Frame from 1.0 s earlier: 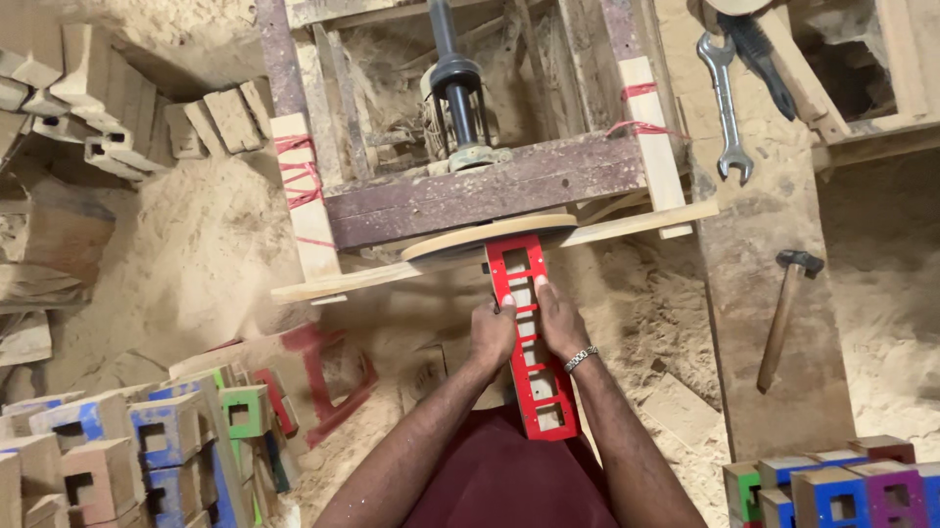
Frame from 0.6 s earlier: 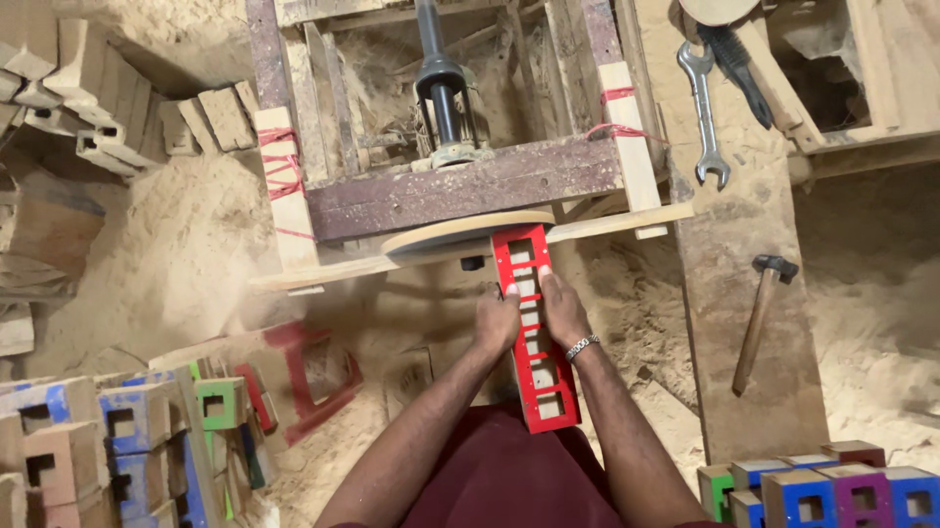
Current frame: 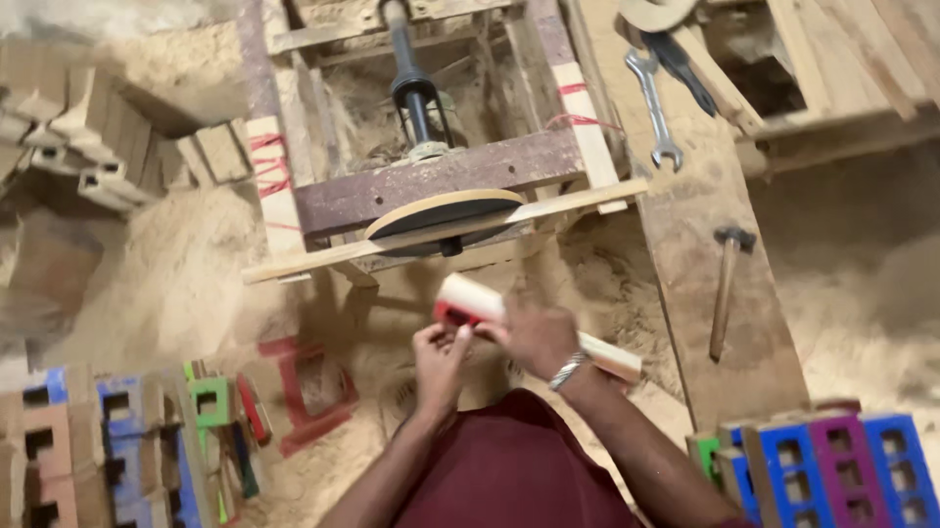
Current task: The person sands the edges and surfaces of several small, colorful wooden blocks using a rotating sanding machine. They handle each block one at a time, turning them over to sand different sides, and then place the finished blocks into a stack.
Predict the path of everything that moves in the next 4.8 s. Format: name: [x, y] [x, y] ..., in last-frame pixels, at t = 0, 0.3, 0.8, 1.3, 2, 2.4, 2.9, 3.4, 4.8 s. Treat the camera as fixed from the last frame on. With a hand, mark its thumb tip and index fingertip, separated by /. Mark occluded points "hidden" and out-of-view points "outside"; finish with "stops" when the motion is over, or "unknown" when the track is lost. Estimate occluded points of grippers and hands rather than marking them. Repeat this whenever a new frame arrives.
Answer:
red wooden block with square holes: [538, 331] [484, 377] [453, 371] [425, 335] [348, 229] [386, 214] [483, 199] [562, 174] outside
left hand: [458, 325]/[447, 319] [391, 377]/[419, 364] [373, 381]/[407, 377] [362, 370]/[378, 347] [305, 248]/[316, 252] [346, 243]/[355, 250] [437, 218]/[444, 229] [500, 196]/[504, 193] [490, 324]/[479, 328]
right hand: [487, 330]/[513, 295] [432, 404]/[432, 370] [403, 377]/[398, 349] [536, 333]/[515, 318] [448, 210]/[442, 215] [486, 205]/[479, 210] [576, 184]/[563, 193] [666, 163]/[633, 163] outside

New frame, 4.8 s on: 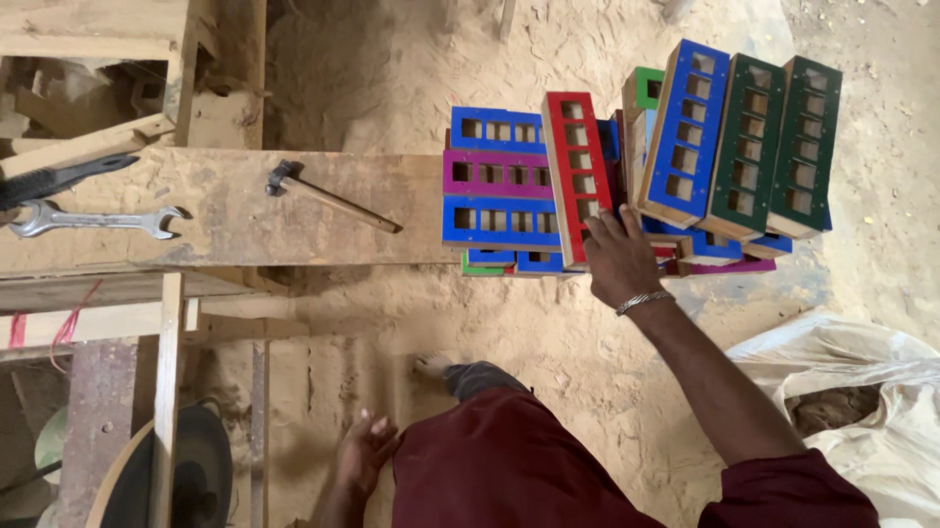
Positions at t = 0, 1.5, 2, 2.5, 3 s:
red wooden block with square holes: [577, 179] [541, 196] hidden hidden hidden
blue wooden block with square holes: [684, 132] [352, 272] [350, 452] outside outside
left hand: [364, 412]/[375, 414] [381, 406]/[356, 374] outside/[355, 523] outside outside
right hand: [596, 257]/[592, 247] [372, 409]/[380, 398] [316, 357]/[307, 327] [255, 429]/[280, 435] [222, 480]/[254, 491]

